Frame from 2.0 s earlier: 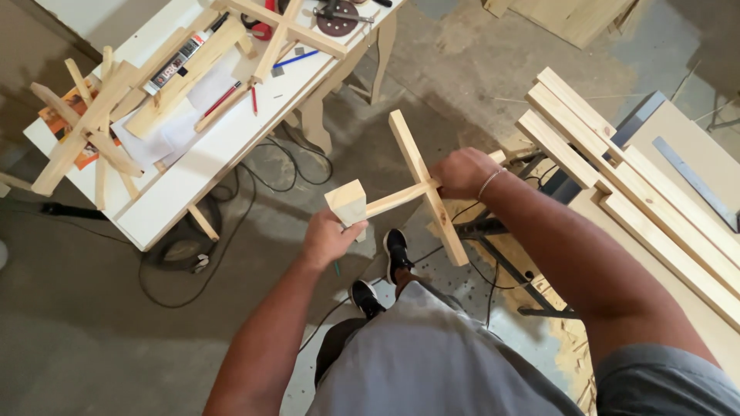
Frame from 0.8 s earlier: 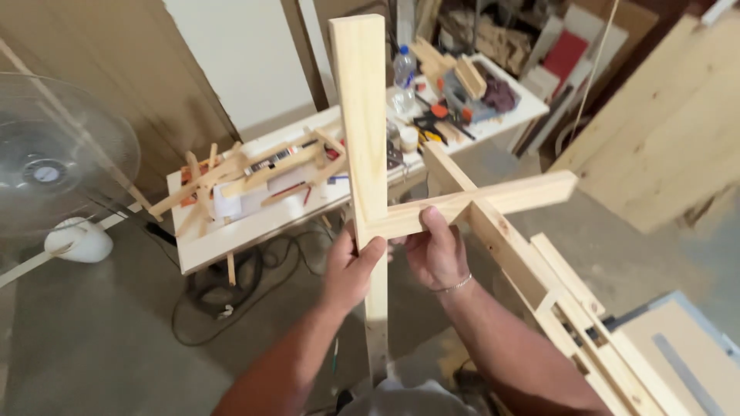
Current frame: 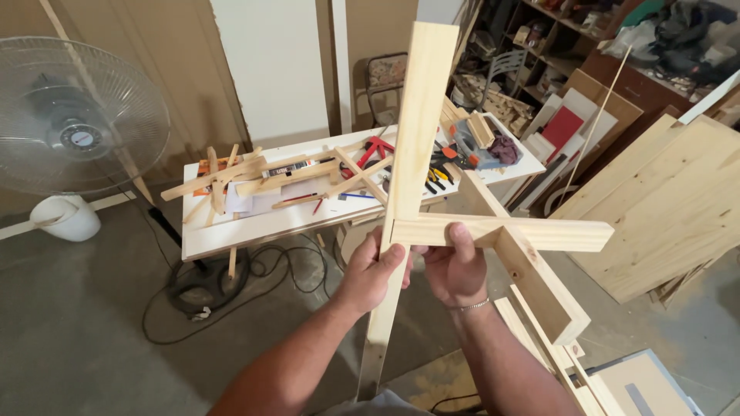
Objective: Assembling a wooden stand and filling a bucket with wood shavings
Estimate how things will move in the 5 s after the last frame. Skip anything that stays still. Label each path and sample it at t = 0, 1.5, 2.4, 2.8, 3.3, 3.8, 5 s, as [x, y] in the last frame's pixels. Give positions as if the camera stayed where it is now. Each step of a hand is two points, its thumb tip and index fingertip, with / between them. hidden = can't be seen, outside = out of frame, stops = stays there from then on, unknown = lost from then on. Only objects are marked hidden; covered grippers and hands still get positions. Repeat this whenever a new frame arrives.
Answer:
wooden cross brace: [504, 231] [501, 248] [435, 253] [416, 246] [410, 250] [419, 264] [402, 264]
notched wooden leg: [395, 240] [403, 254] [382, 267] [360, 256] [348, 258] [357, 273] [342, 282]
notched wooden leg: [534, 358] [534, 358] [534, 358] [534, 358] [534, 358] [534, 358] outside
left hand: [401, 244]/[406, 243] [406, 252]/[407, 249] [391, 274]/[381, 268] [366, 254]/[378, 256] [359, 257]/[366, 268] [383, 285]/[380, 276] [351, 291]/[344, 293]
right hand: [447, 226]/[439, 213] [446, 249]/[442, 226] [392, 259]/[396, 266] [376, 254]/[378, 264] [371, 258]/[371, 267] [382, 264]/[378, 275] outside

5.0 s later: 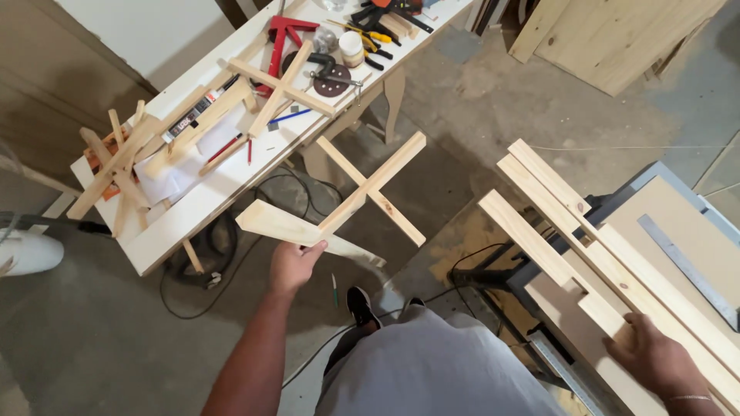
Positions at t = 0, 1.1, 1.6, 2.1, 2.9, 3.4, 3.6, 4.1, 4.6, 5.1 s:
wooden cross brace: [369, 187] [327, 221] [334, 229] [351, 235] [361, 236] [357, 240] [360, 240] [365, 241] [365, 248] [355, 248]
notched wooden leg: [312, 237] [263, 261] [268, 263] [279, 265] [287, 261] [281, 265] [286, 269] [288, 270] [285, 261] [268, 265]
notched wooden leg: [595, 306] [507, 226] [433, 204] [428, 203] [440, 207] [431, 209] [434, 208] [427, 213] [431, 230] [426, 223]
left hand: [325, 243]/[320, 246] [270, 265]/[261, 266] [275, 271]/[266, 265] [290, 272]/[281, 271] [298, 272]/[289, 271] [298, 269]/[282, 278] [297, 279]/[290, 274] [301, 278]/[291, 272] [296, 268]/[288, 268] [280, 272]/[276, 261]
right hand: [605, 341]/[627, 326] [480, 246]/[498, 250] [424, 214]/[427, 205] [431, 206]/[425, 194] [444, 212]/[439, 198] [420, 227]/[427, 206] [415, 222]/[432, 193] [407, 231]/[418, 206] [428, 251]/[429, 228] [413, 247]/[418, 232]

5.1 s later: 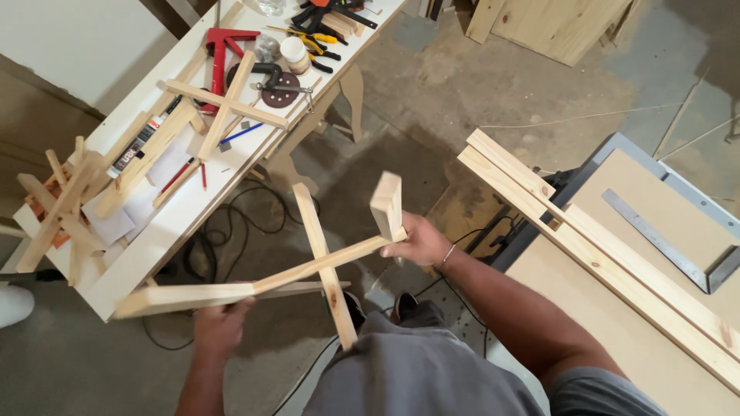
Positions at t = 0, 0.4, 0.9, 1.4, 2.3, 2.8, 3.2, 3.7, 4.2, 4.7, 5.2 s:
wooden cross brace: [325, 262] [251, 247] [238, 267] [244, 266] [325, 223] [323, 227] [324, 224] [322, 217] [242, 218] [190, 208] [183, 195]
notched wooden leg: [237, 294] [123, 266] [118, 280] [118, 300] [257, 269] [256, 272] [260, 269] [262, 262] [189, 275] [156, 267] [155, 253]
notched wooden leg: [392, 229] [372, 230] [373, 248] [382, 245] [389, 186] [382, 189] [380, 187] [378, 180] [298, 176] [238, 168] [228, 153]
left hand: [251, 299]/[246, 287] [111, 265]/[122, 254] [99, 276]/[118, 259] [112, 300]/[111, 271] [253, 271]/[251, 267] [264, 284]/[250, 275] [267, 284]/[251, 267] [268, 273]/[249, 266] [192, 280]/[179, 286] [152, 266]/[145, 274] [148, 252]/[141, 259]
right hand: [383, 254]/[387, 237] [391, 250]/[338, 219] [381, 275]/[352, 250] [357, 269]/[357, 223] [391, 195]/[392, 182] [387, 196]/[392, 182] [387, 192]/[391, 180] [378, 189]/[389, 179] [297, 179]/[305, 165] [229, 173]/[249, 155] [224, 151]/[242, 145]

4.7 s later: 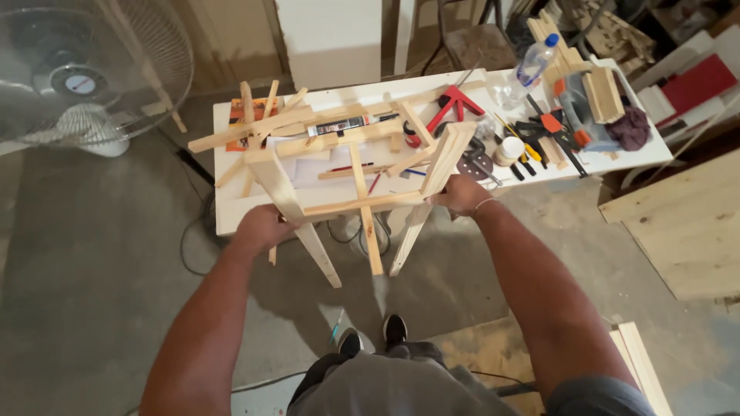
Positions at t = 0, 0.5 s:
wooden cross brace: [364, 202] [358, 186]
notched wooden leg: [424, 202] [416, 182]
left hand: [301, 222]/[285, 222] [299, 206]/[284, 205]
right hand: [419, 203]/[436, 198] [417, 180]/[429, 184]

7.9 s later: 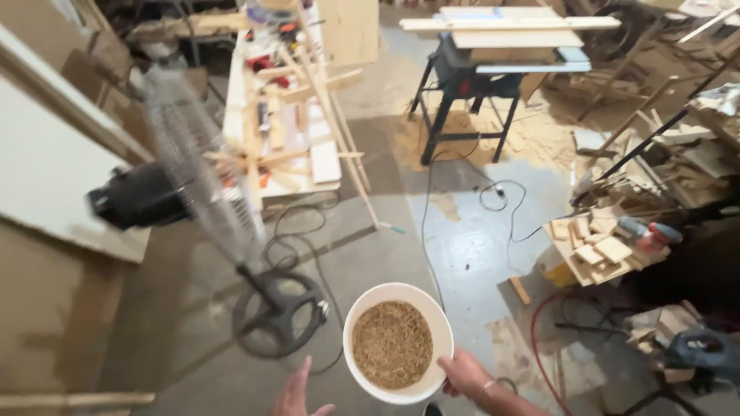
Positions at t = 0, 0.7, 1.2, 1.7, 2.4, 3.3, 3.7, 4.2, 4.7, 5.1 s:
notched wooden leg: [333, 133] [333, 133] [333, 133] [333, 133] [333, 133] [333, 133] [331, 130] [322, 149] stops
white bucket with wood shavings: [398, 343] [493, 199] [486, 93] [491, 25] outside outside outside [307, 32] [311, 44] [312, 43]
left hand: [351, 404]/[319, 349] [508, 227]/[476, 227] [501, 106]/[474, 117] [506, 16]/[489, 35] outside outside [318, 22]/[298, 42] [301, 53]/[280, 71] [301, 47]/[279, 61] [301, 50]/[275, 68]
right hand: [445, 367]/[436, 368] [533, 201]/[525, 212] [517, 169]/[518, 157] [509, 49]/[515, 18] outside outside outside [312, 19]/[305, 15] [317, 31]/[309, 31] [323, 28]/[312, 31]

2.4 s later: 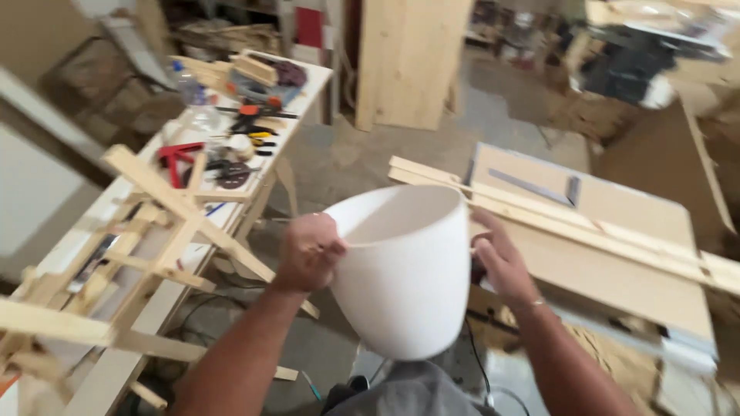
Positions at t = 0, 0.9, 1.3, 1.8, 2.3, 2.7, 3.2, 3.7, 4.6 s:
wooden cross brace: [160, 266] [160, 266] [160, 266] [160, 266] [160, 266] [160, 266] [172, 273] [181, 275] [181, 276]
notched wooden leg: [121, 339] [121, 339] [140, 342] [147, 342] [145, 341] [147, 341] [147, 342] [140, 343] [148, 341]
white bucket with wood shavings: [400, 268] [106, 227] [27, 209] [72, 228] [93, 238] [96, 237] [98, 238] [105, 243] [109, 241]
left hand: [347, 246]/[323, 259] outside outside outside [7, 275]/outside [13, 276]/outside [17, 279]/outside [15, 283]/outside [7, 288]/outside
right hand: [475, 239]/[472, 215] [183, 190]/[162, 159] [68, 167]/[73, 149] [103, 200]/[101, 186] [127, 210]/[121, 203] [139, 209]/[129, 202] [98, 162]/[97, 158] [126, 182]/[121, 176] [121, 177]/[109, 170]

